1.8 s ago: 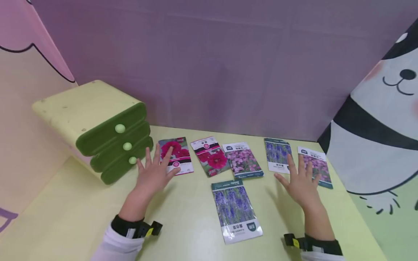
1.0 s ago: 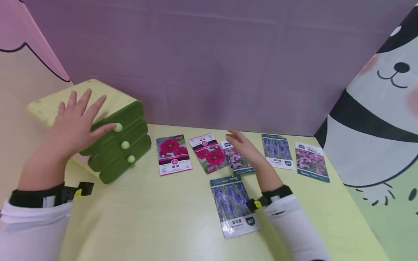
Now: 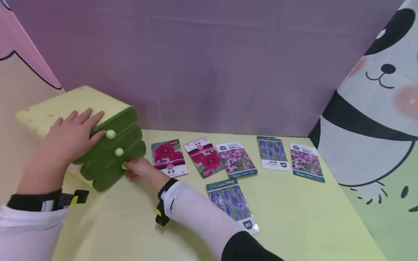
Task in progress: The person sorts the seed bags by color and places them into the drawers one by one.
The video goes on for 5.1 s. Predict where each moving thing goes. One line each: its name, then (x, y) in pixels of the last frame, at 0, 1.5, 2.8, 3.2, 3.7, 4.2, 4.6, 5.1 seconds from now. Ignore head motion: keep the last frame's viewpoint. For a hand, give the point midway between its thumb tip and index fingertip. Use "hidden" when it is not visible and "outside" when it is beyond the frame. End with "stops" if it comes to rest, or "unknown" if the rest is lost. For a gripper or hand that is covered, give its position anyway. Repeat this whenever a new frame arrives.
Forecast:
green drawer with round knob: (120, 167) (122, 170) (129, 179) stops
left hand: (106, 121) (98, 127) stops
right hand: (125, 167) (130, 173) (149, 197) (152, 194) (155, 190) (180, 142) (179, 146) (178, 148)

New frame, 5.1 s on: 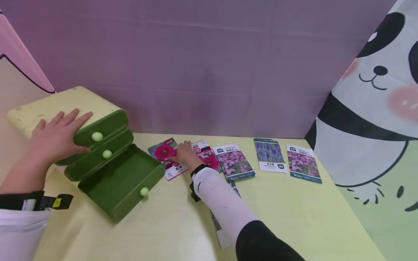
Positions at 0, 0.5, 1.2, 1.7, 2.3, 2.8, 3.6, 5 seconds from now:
red flower seed packet: (168, 159) (169, 163) (173, 158) (182, 154) (188, 144) (188, 143) (171, 149) (155, 169)
left hand: (92, 131) (91, 130) (91, 131) (92, 130) (91, 130) (81, 108) (140, 136) (145, 159)
right hand: (175, 151) (177, 154) (179, 150) (185, 147) (191, 140) (193, 137) (178, 140) (169, 148)

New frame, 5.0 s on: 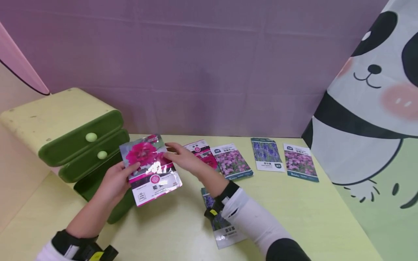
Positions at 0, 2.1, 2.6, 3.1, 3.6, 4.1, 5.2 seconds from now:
red flower seed packet: (150, 169) hidden hidden (123, 176) (124, 174) (118, 175) (118, 175)
red flower seed packet: (202, 155) (198, 161) (198, 160) (197, 158) (196, 157) (193, 148) (167, 171)
right hand: (165, 148) (199, 151) (200, 149) (199, 146) (199, 142) (200, 133) (175, 148)

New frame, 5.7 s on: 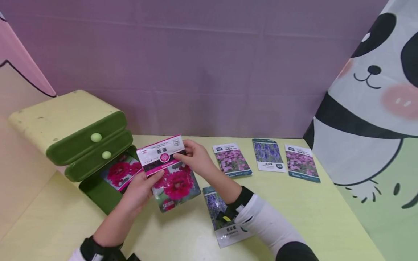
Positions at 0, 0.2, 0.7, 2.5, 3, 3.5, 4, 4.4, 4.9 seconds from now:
green drawer with round knob: (108, 194) (108, 194) (108, 194) (108, 194) (130, 198) (130, 197) (131, 197) (130, 198) (134, 194)
red flower seed packet: (168, 173) (167, 175) (154, 178) hidden (122, 175) stops
left hand: (164, 167) (162, 168) (149, 171) unknown
right hand: (175, 151) (174, 152) (176, 147) (143, 196) (143, 197) (143, 197) (144, 197) (144, 197) (148, 192)

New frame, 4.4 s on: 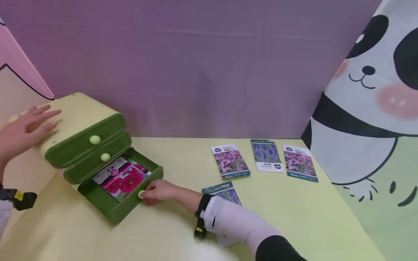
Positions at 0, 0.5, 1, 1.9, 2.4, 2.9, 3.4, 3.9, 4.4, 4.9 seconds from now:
green drawer with round knob: (129, 199) (133, 195) (123, 179) (113, 171) (93, 194) stops
green drawer with round knob: (100, 159) (100, 159) (100, 159) (100, 159) (100, 159) (107, 157) (108, 157) (113, 162) (115, 163) (118, 164)
left hand: (61, 117) (75, 121) unknown
right hand: (143, 198) (147, 193) (133, 180) (122, 171) (122, 159) (114, 155) (114, 155) (121, 161) (131, 166) (138, 171)

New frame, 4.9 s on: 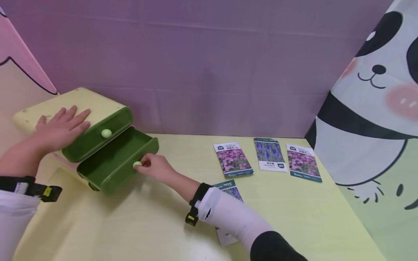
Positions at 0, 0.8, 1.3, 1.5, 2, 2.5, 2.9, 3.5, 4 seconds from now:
pink flower seed packet: (233, 159) (233, 159) (233, 159) (233, 159) (230, 160) (230, 160) (231, 158) (233, 156) (240, 148)
right hand: (139, 167) (141, 169) (176, 152) (199, 146) (234, 149) (237, 159) (236, 157) (238, 154) (247, 145)

